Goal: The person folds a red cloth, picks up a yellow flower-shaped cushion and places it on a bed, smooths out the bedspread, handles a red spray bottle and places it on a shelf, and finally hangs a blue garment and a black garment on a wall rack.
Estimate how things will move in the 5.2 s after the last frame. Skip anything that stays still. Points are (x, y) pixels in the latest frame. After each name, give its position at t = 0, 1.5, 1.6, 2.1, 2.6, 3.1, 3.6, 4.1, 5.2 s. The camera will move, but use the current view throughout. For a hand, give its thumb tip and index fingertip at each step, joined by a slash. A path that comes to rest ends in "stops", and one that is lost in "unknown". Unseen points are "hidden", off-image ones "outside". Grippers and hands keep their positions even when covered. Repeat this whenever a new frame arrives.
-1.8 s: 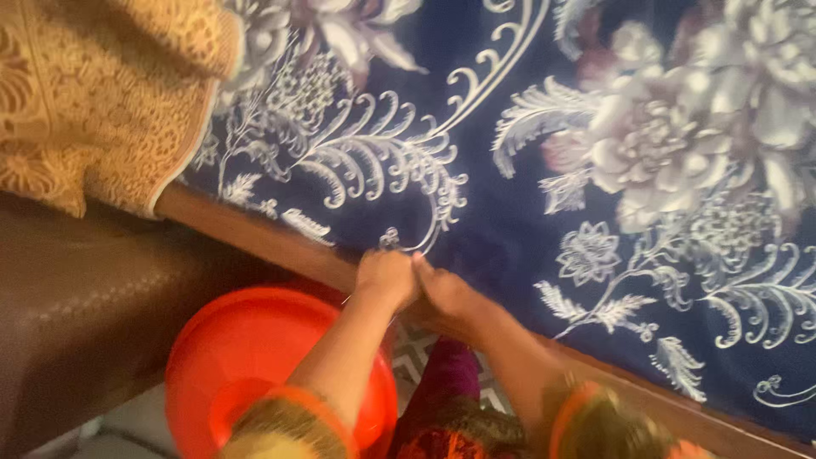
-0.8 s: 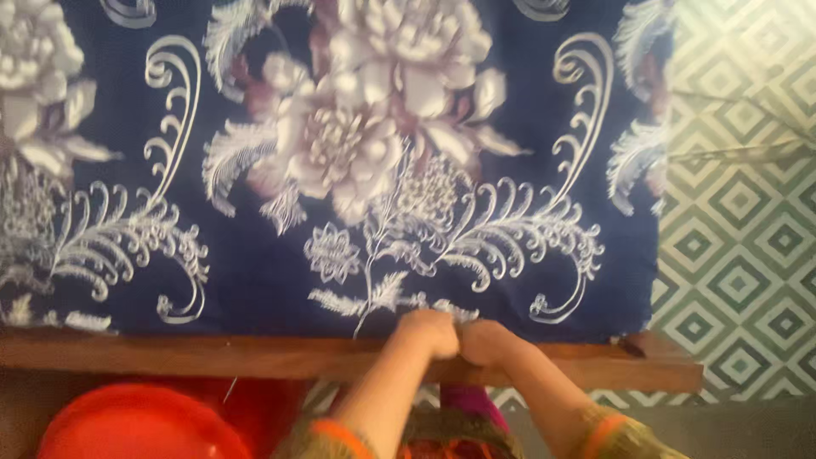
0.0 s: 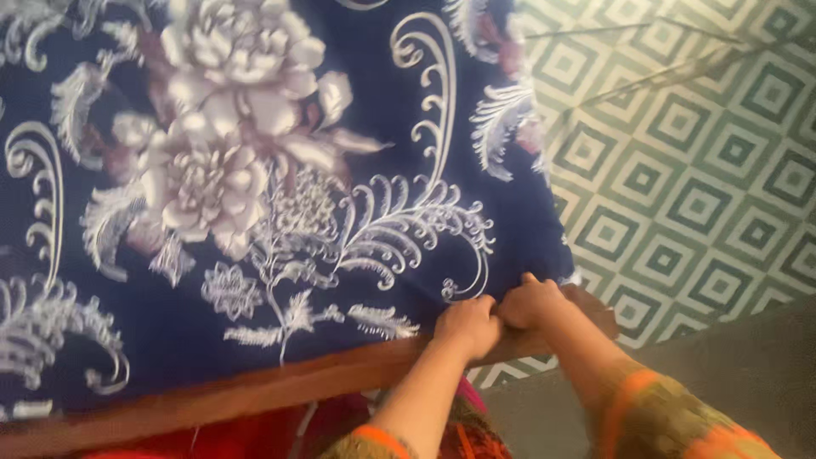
left hand: (496, 320)/(490, 311) (504, 256)/(501, 226) (443, 228)/(436, 193) unknown
right hand: (496, 313)/(504, 314) (557, 251)/(559, 226) (499, 241)/(493, 210) unknown

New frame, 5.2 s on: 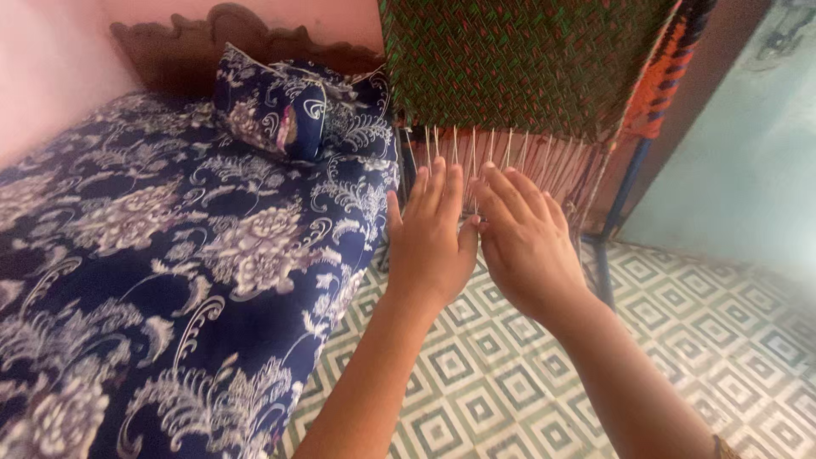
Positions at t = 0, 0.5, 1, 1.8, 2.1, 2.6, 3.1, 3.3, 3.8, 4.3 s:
left hand: (471, 216)/(450, 163) (441, 105)/(429, 72) (386, 80)/(371, 54) (296, 57)/(280, 42) (277, 59)/(264, 50) (285, 82)/(276, 83) (299, 118)/(289, 122) (306, 131)/(305, 140) (292, 127)/(298, 128) (295, 139)/(297, 136)
right hand: (483, 225)/(475, 180) (464, 102)/(456, 76) (394, 76)/(381, 53) (301, 58)/(290, 41) (282, 65)/(270, 50) (291, 83)/(282, 75) (302, 102)/(300, 100) (300, 98)/(296, 95) (312, 106)/(308, 106) (297, 102)/(315, 87)

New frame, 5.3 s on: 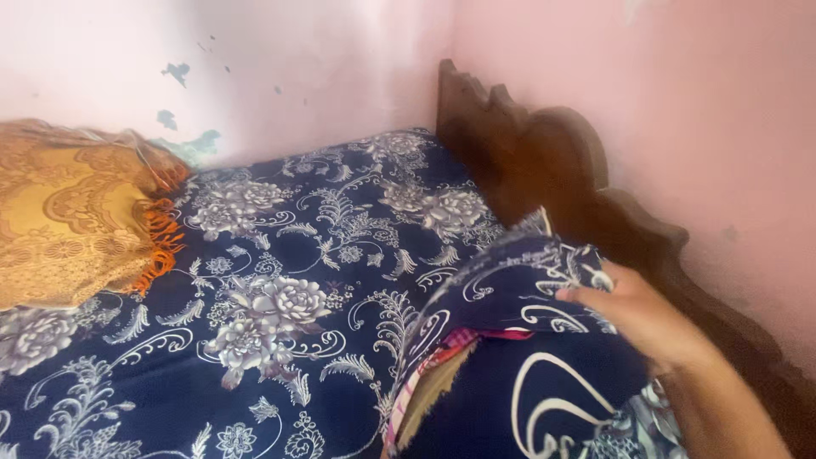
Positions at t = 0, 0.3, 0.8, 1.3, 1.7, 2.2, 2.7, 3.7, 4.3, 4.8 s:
navy floral pillow with open end showing pink lining: (510, 351) (514, 330) (494, 260) (467, 171) (454, 185) stops
navy floral pillow with white piping: (644, 427) (644, 427) (644, 427) (644, 427) (644, 427) (644, 427) (629, 414) (596, 418) (534, 379) (511, 368)
left hand: (403, 374)/(417, 380) (396, 364)/(413, 368) (372, 254)/(391, 250) (436, 207)/(423, 210) (479, 267)/(471, 257) (501, 287)/(500, 266) (599, 354)/(585, 338) (624, 308)/(609, 299) (552, 251)/(567, 240) (559, 251)/(571, 246)
right hand: (558, 286)/(553, 277) (554, 302)/(555, 292) (535, 190)/(526, 170) (549, 156)/(545, 129) (508, 253)/(504, 238) (511, 284)/(508, 255) (674, 425)/(700, 403) (714, 405)/(705, 403) (699, 358)/(684, 348) (661, 363)/(647, 355)

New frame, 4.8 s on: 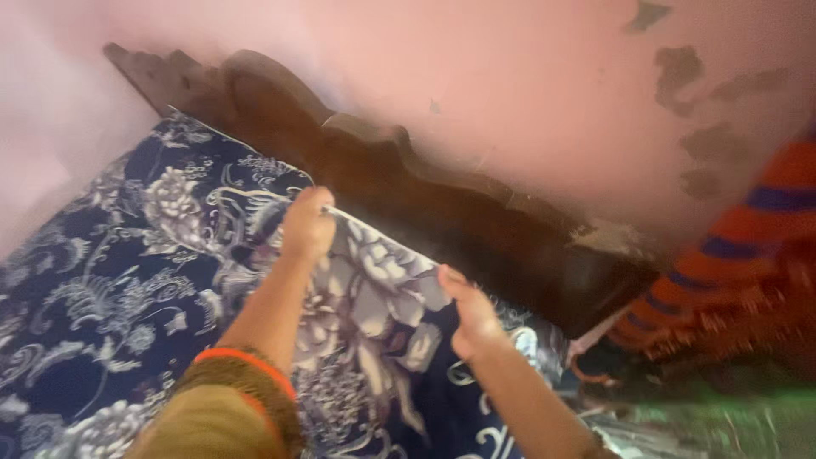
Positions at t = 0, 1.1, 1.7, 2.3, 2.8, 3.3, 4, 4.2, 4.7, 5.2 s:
navy floral pillow with white piping: (370, 338) (429, 328) stops
dark fabric strap: hidden hidden (372, 421) (388, 367) (296, 390) (351, 456) outside outside outside outside
left hand: (319, 223)/(328, 210) (351, 402)/(328, 381) (379, 453)/(346, 420) (338, 392)/(332, 379) (248, 387)/(272, 368) outside/(293, 428) outside outside outside unknown
right hand: (443, 273)/(437, 268) (378, 405)/(378, 387) outside (442, 334)/(440, 326) (339, 441)/(351, 347) outside outside outside outside outside

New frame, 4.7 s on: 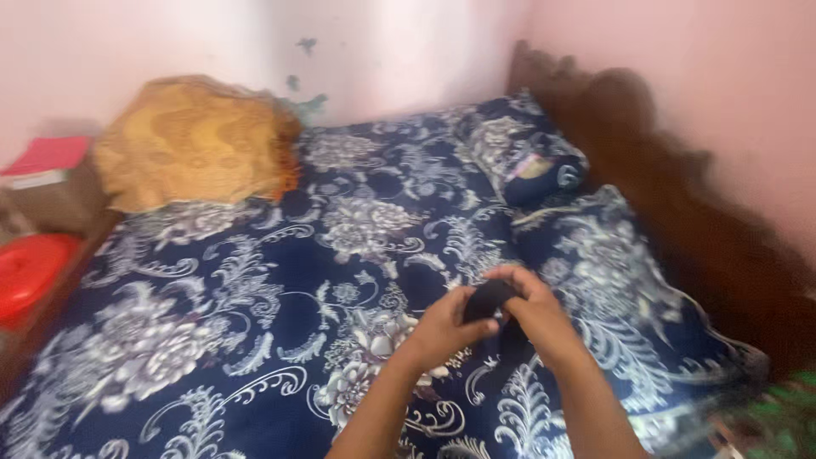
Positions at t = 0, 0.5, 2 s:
dark fabric strap: (492, 303) (546, 409) hidden
left hand: (498, 333)/(491, 305) (548, 435)/(542, 408) unknown
right hand: (508, 306)/(491, 281) (572, 439)/(577, 406) unknown

